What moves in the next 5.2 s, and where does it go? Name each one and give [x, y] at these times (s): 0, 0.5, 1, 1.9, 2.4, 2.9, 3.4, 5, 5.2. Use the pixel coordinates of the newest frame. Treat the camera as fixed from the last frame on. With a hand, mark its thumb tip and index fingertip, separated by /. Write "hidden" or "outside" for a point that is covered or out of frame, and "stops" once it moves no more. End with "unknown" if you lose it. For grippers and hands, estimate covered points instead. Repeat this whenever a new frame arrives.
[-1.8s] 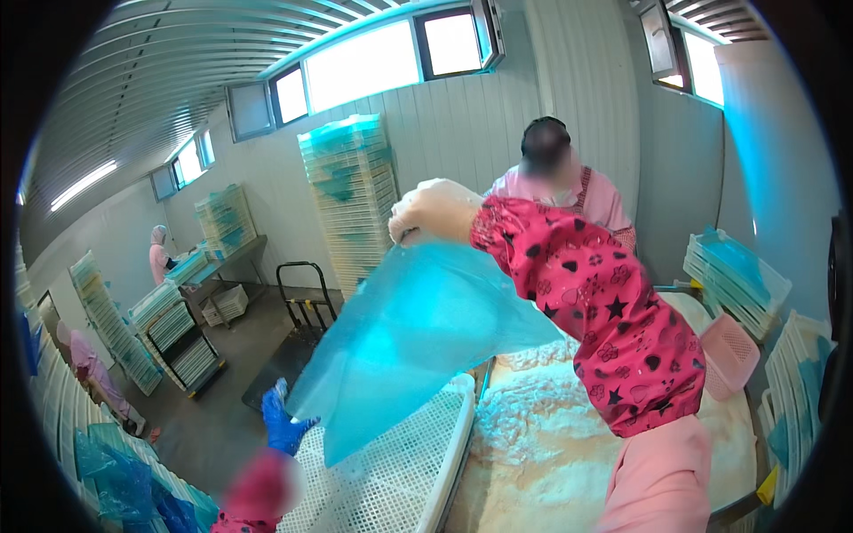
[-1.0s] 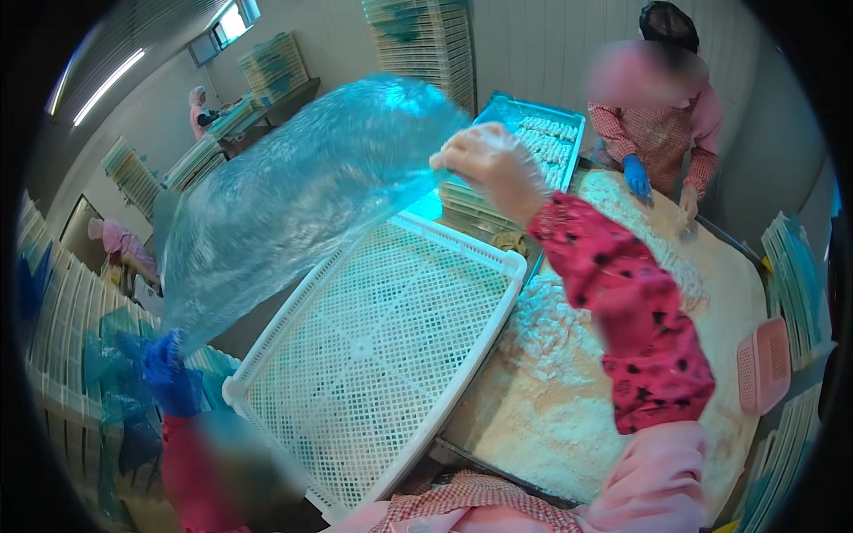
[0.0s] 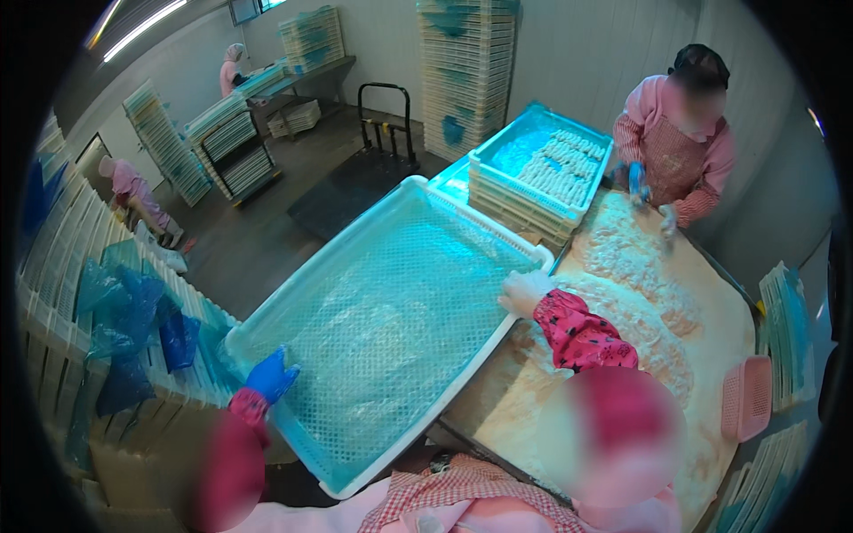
blue plastic liner sheet: [380, 326] [400, 257] stops
left hand: [295, 380]/[287, 358] [347, 292]/[352, 286] [537, 383]/[547, 370] [565, 380]/[576, 367] [592, 393]/[599, 368] [557, 346]/[558, 336] [558, 371]/[570, 355] [576, 360]/[586, 368] [568, 353]/[580, 359]
right hand: [508, 294]/[513, 286] [618, 379]/[615, 383] [652, 377]/[657, 378] [601, 394]/[611, 386] [640, 377]/[648, 376] [622, 395]/[625, 388] [610, 395]/[612, 389] [576, 367]/[584, 342] [599, 370]/[602, 343]

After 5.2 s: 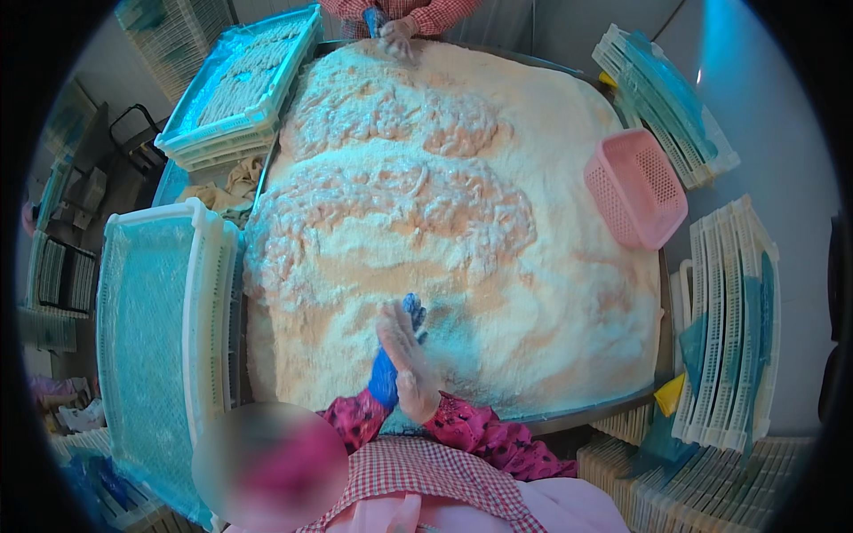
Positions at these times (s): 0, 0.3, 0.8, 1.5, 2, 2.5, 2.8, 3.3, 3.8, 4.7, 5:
flour-coated meat strip: hidden hidden hidden [382, 347] [380, 346] [398, 359] [356, 328] [192, 249] hidden hidden hidden
flour-coated meat strip: hidden hidden hidden hidden hidden hidden hidden hidden [403, 309] [373, 333] [215, 320]
left hand: [379, 323]/[408, 313] [395, 336]/[385, 321] [380, 348]/[376, 324] [374, 360]/[370, 331] [373, 338]/[386, 329] [383, 353]/[383, 326] [328, 309]/[350, 297] [178, 243]/[196, 238] [380, 343]/[380, 299] [350, 325]/[361, 296] [184, 320]/[206, 291]
right hand: [407, 365]/[397, 314] [484, 343]/[504, 318] [427, 330]/[441, 296] [414, 347]/[407, 333] [440, 331]/[440, 306] [382, 346]/[388, 305] [405, 233]/[417, 203] [435, 171]/[447, 168] [428, 336]/[427, 310] [366, 317]/[369, 266] [431, 208]/[428, 195]

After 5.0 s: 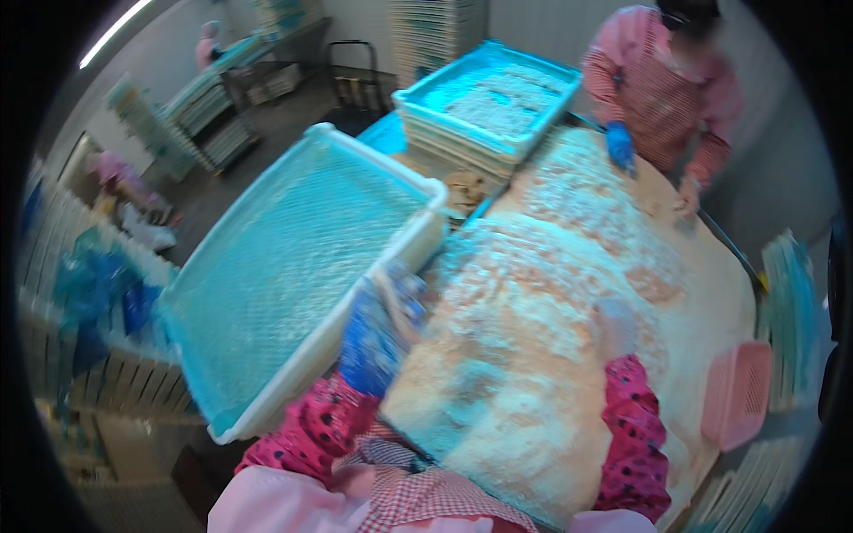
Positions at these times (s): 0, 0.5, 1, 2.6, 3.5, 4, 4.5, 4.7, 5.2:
flour-coated meat strip: hidden hidden [528, 399] [522, 416] [302, 356] hidden hidden hidden hidden
left hand: [367, 285]/[398, 274] [312, 325]/[312, 294] [520, 408]/[531, 393] [506, 415]/[519, 384] [281, 332]/[306, 317] [259, 378]/[263, 356] [526, 434]/[547, 428] [518, 425]/[540, 419] [489, 383]/[500, 375]
right hand: [595, 321]/[600, 310] [569, 379]/[570, 368] [566, 439]/[574, 427] [499, 444]/[511, 395] [607, 292]/[608, 286] [579, 344]/[581, 340] [591, 411]/[602, 400] [604, 390]/[616, 382] [622, 403]/[629, 400]

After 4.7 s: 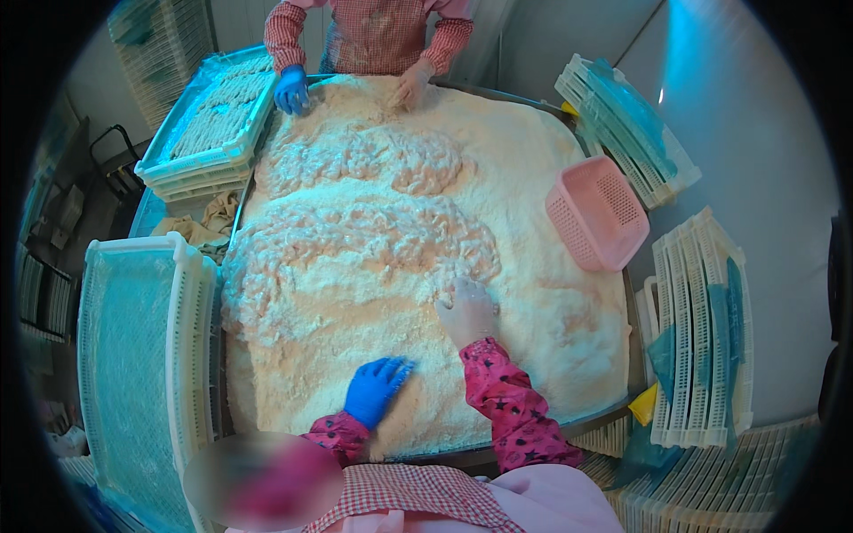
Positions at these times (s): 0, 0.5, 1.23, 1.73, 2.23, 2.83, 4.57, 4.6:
flour-coated meat strip: [450, 286] [468, 294] [416, 361] [419, 355] [374, 353] [296, 346] [164, 338] [164, 338]
left hand: [396, 381]/[410, 364] [344, 362]/[346, 348] [385, 380]/[386, 353] [381, 365]/[387, 353] [389, 377]/[397, 355] [263, 333]/[283, 312] [372, 353]/[375, 336] [366, 351]/[371, 336]
right hand: [452, 299]/[459, 286] [480, 300]/[486, 292] [452, 369]/[455, 348] [456, 362]/[453, 342] [400, 363]/[403, 326] [471, 304]/[471, 289] [429, 358]/[429, 330] [428, 357]/[427, 331]

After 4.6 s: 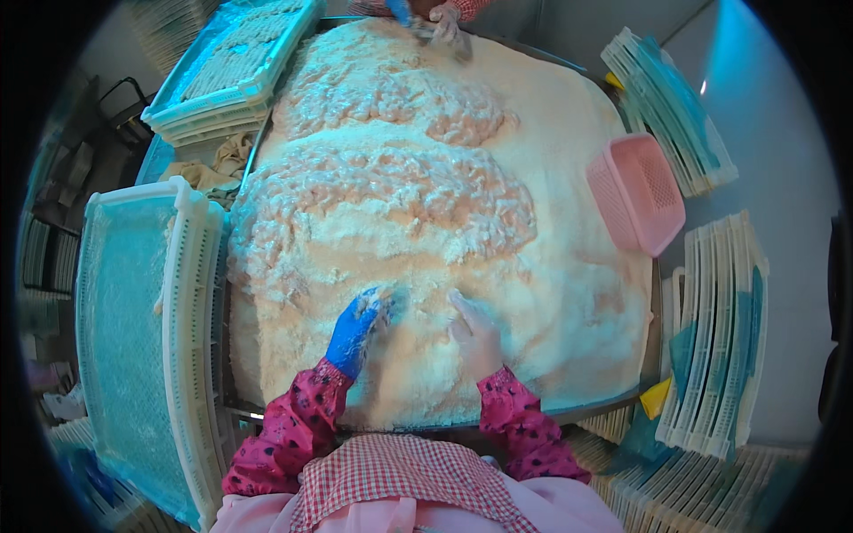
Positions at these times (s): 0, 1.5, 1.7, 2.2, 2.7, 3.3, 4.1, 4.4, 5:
flour-coated meat strip: hidden [357, 328] [386, 306] [374, 341] [417, 316] [412, 322] [408, 346] [385, 334] [176, 468]
left hand: [383, 309]/[389, 293] [365, 326]/[354, 305] [392, 323]/[386, 293] [360, 312]/[387, 302] [420, 329]/[417, 274] [412, 331]/[411, 291] [414, 370]/[404, 303] [355, 315]/[383, 298] [142, 464]/[157, 438]
right hand: [450, 321]/[451, 292] [465, 346]/[460, 330] [467, 344]/[462, 325] [466, 356]/[465, 343] [410, 342]/[421, 298] [402, 338]/[415, 284] [401, 411]/[423, 332] [389, 342]/[417, 277] [527, 215]/[530, 208]

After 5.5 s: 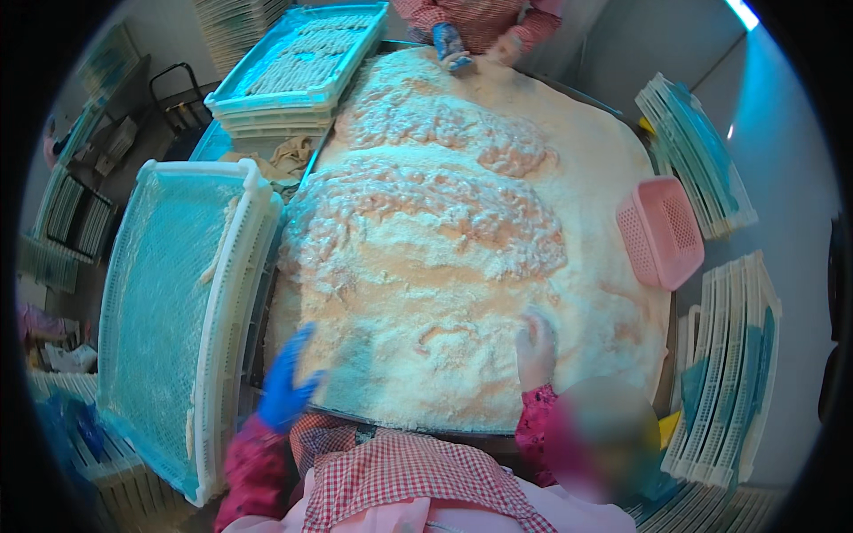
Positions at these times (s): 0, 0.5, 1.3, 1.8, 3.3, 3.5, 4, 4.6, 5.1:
flour-coated meat strip: [530, 320] [432, 334] [406, 357] [123, 310] hidden hidden hidden hidden hidden
flour-coated meat strip: hidden hidden hidden hidden [449, 311] [409, 341] [371, 346] [403, 344] [420, 350]
left hand: [328, 379]/[308, 331] [428, 347]/[433, 324] [394, 329]/[418, 329] [136, 301]/[148, 289] [447, 326]/[451, 307] [422, 355]/[432, 330] [371, 358]/[380, 335] [393, 325]/[413, 322] [405, 338]/[421, 316]
right hand: [515, 333]/[523, 314] [511, 352]/[531, 336] [491, 243]/[506, 220] [522, 202]/[525, 195] [514, 316]/[522, 304] [517, 336]/[524, 314] [478, 353]/[476, 339] [457, 342]/[454, 325] [410, 350]/[411, 318]

